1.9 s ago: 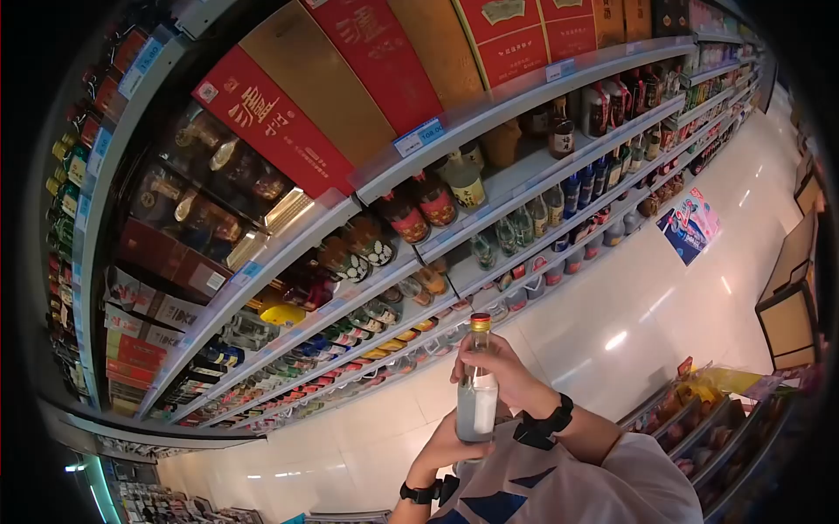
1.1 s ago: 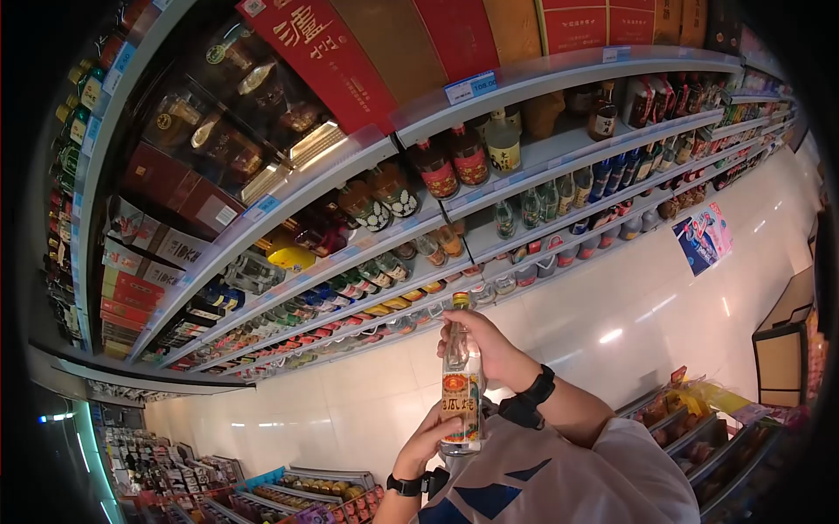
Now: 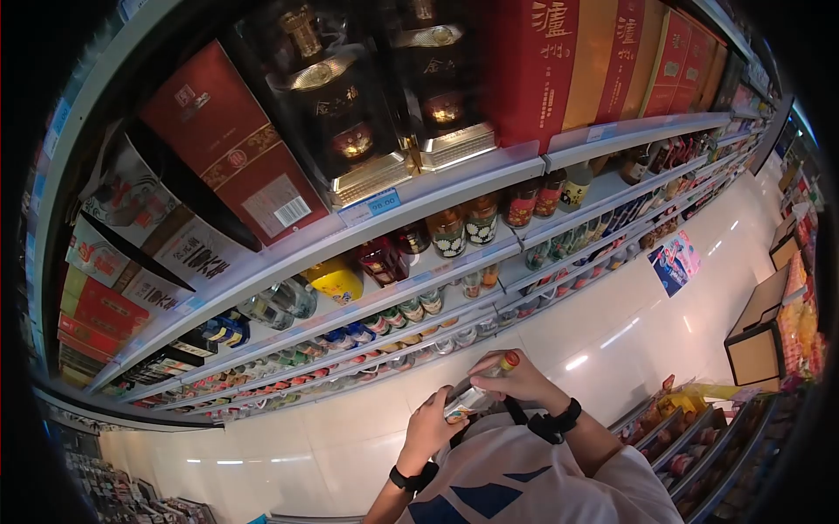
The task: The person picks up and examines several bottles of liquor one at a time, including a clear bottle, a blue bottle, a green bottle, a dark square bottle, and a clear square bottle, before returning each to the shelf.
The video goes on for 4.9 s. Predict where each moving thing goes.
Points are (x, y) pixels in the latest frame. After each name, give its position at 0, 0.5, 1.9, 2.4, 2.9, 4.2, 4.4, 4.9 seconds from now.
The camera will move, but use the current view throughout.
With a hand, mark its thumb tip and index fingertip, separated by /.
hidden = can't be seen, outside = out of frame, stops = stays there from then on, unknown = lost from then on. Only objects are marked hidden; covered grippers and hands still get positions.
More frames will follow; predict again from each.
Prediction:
clear liquor bottle with red and yellow cap: (477, 390) (465, 299) hidden hidden hidden hidden hidden hidden
left hand: (470, 420)/(453, 388) (429, 418)/(410, 400) (430, 403)/(416, 389) (436, 410)/(425, 390) (439, 409)/(430, 390) stops
right hand: (475, 385)/(473, 378) (455, 305)/(457, 294) (481, 310)/(482, 300) (771, 352)/(767, 294) (784, 414)/(792, 392) (770, 420)/(777, 417) (761, 411)/(777, 408) (723, 396)/(749, 380)

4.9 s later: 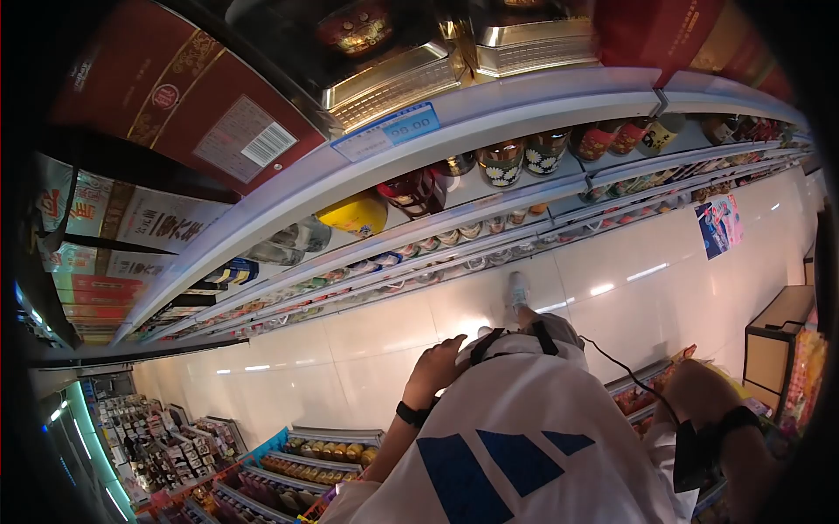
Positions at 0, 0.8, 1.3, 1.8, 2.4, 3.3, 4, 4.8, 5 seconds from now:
left hand: (470, 362)/(463, 337) (510, 343)/(512, 320) (546, 345)/(533, 319) (544, 347)/(539, 325) (493, 326)/(492, 307) (461, 359)/(456, 348) (458, 358)/(454, 348) (446, 385)/(439, 379) (447, 392)/(441, 386)

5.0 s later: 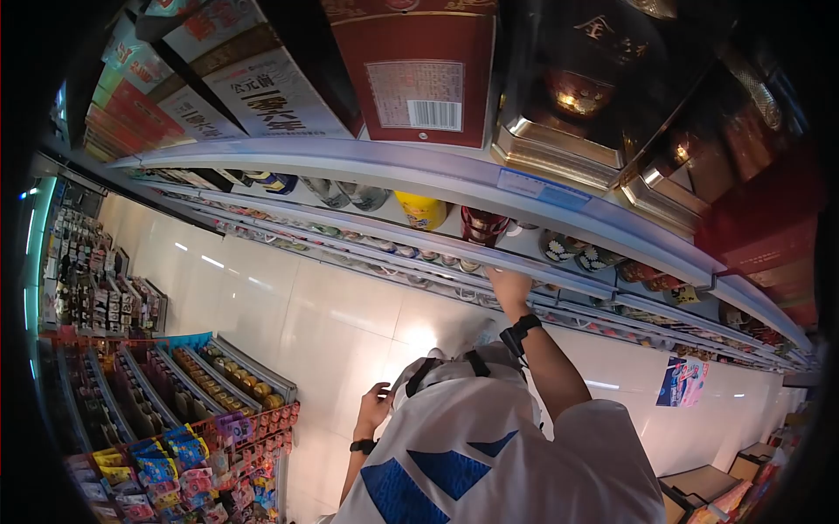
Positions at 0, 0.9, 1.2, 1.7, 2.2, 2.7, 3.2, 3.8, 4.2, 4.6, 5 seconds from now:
clear liquor bottle with black neck and cream label: hidden (442, 385) (453, 437) (513, 445) (532, 479) (562, 493) (565, 492) (515, 496) (526, 476) (478, 457) (430, 426)
left hand: (393, 393)/(390, 384) (431, 405)/(431, 369) (427, 474)/(459, 443) (481, 488)/(493, 451) (515, 476)/(528, 483) outside/(537, 489) (536, 517)/(536, 494) (488, 489)/(518, 500) (498, 506)/(500, 471) (447, 481)/(462, 458) (407, 454)/(421, 427)
right hand: (485, 262)/(498, 262) (471, 377)/(473, 361) (493, 416)/(468, 382) (551, 428)/(534, 416) (589, 438)/(576, 436) (620, 458)/(607, 456) (609, 475)/(598, 472) (564, 456)/(546, 461) (569, 455)/(563, 450) (523, 430)/(521, 421) (431, 430)/(433, 412)

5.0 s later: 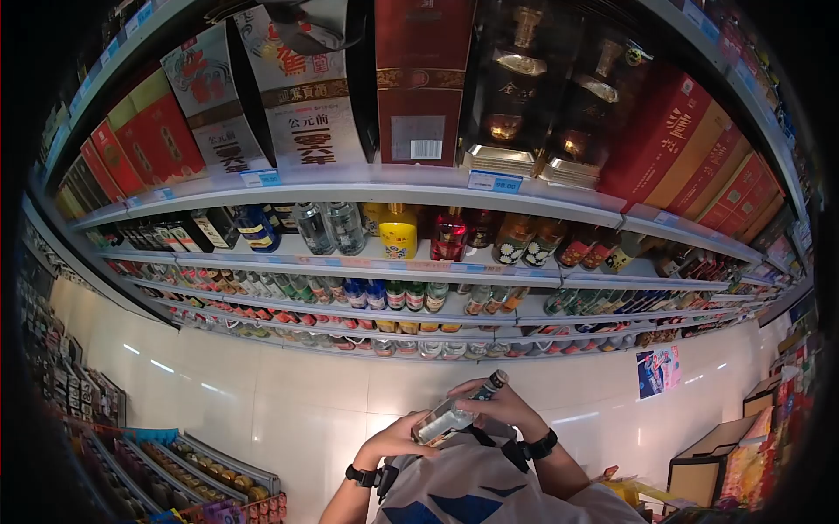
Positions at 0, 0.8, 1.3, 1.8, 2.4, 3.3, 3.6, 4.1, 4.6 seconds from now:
clear liquor bottle with black neck and cream label: (452, 415) (476, 297) (463, 296) hidden hidden hidden (435, 302) (439, 338) (429, 331)
left hand: (437, 456)/(440, 430) (395, 391)/(376, 377) (382, 394)/(366, 382) (386, 390)/(370, 380) (389, 385)/(369, 373) (392, 428)/(373, 417) (392, 433)/(374, 424) (394, 422)/(376, 409) (423, 364)/(400, 335)
right hand: (459, 405)/(452, 394) (470, 292)/(475, 291) (449, 296)/(459, 291) (451, 290)/(457, 290) (451, 288)/(455, 285) (433, 291)/(443, 284) (431, 301)/(441, 298) (447, 313)/(457, 312) (425, 306)/(431, 301)

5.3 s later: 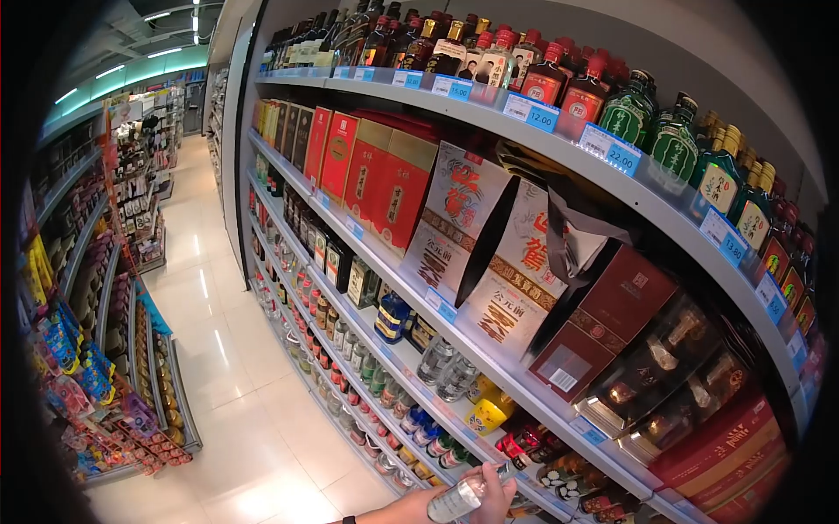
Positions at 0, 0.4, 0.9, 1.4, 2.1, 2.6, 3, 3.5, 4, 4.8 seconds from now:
clear liquor bottle with black neck and cream label: (463, 496) (460, 508) (454, 493) (453, 501) (482, 496) (490, 512) (485, 519) (466, 505) (470, 478) (464, 466)
left hand: outside/(460, 493) outside/(441, 519) (444, 511)/(452, 496) (436, 502)/(452, 512) (448, 515)/(453, 486) outside/(467, 504) outside/(466, 517) (442, 507)/(445, 497) (351, 522)/(339, 506) (346, 520)/(328, 508)
right hand: (490, 468)/(480, 474) (475, 487)/(466, 483) (474, 464)/(467, 458) (485, 458)/(477, 463) (506, 483)/(496, 472) (532, 499)/(513, 492) (533, 500)/(520, 494) (471, 506)/(476, 493) (460, 482)/(474, 473) (460, 466)/(474, 466)

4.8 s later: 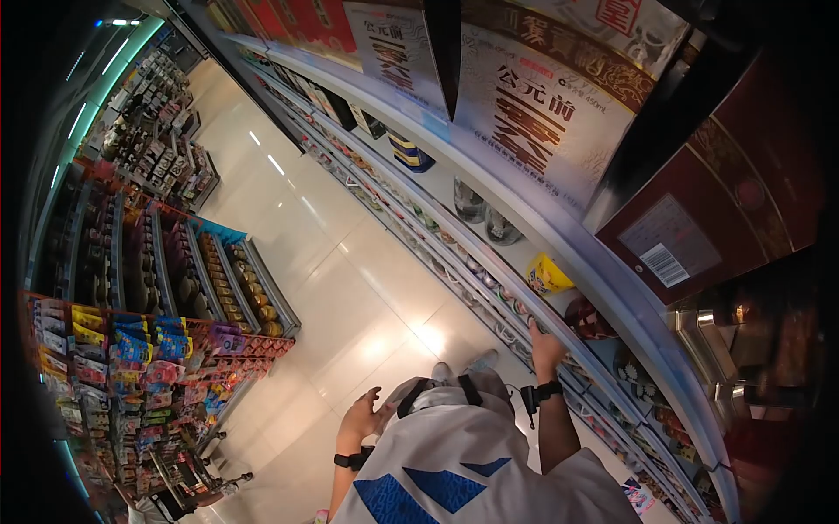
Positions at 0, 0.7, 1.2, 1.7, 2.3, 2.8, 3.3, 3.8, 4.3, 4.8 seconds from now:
clear liquor bottle with gold cap: hidden hidden hidden hidden hidden hidden (352, 168) (258, 180) (185, 191) (182, 218)
left hand: (393, 406)/(380, 390) (382, 377)/(375, 360) (314, 319)/(314, 306) (288, 308)/(288, 299) (280, 252)/(281, 247) (272, 228)/(275, 221) (258, 212)/(262, 206) (244, 194)/(253, 173) (179, 205)/(178, 186) (173, 247)/(188, 224)
right hand: (530, 325)/(548, 323) (546, 327)/(549, 327) (502, 323)/(519, 317) (421, 273)/(425, 268) (363, 180)/(375, 182) (376, 164)/(381, 167) (349, 166)/(353, 165) (271, 172)/(273, 173) (195, 178)/(199, 180) (180, 197)/(182, 203)

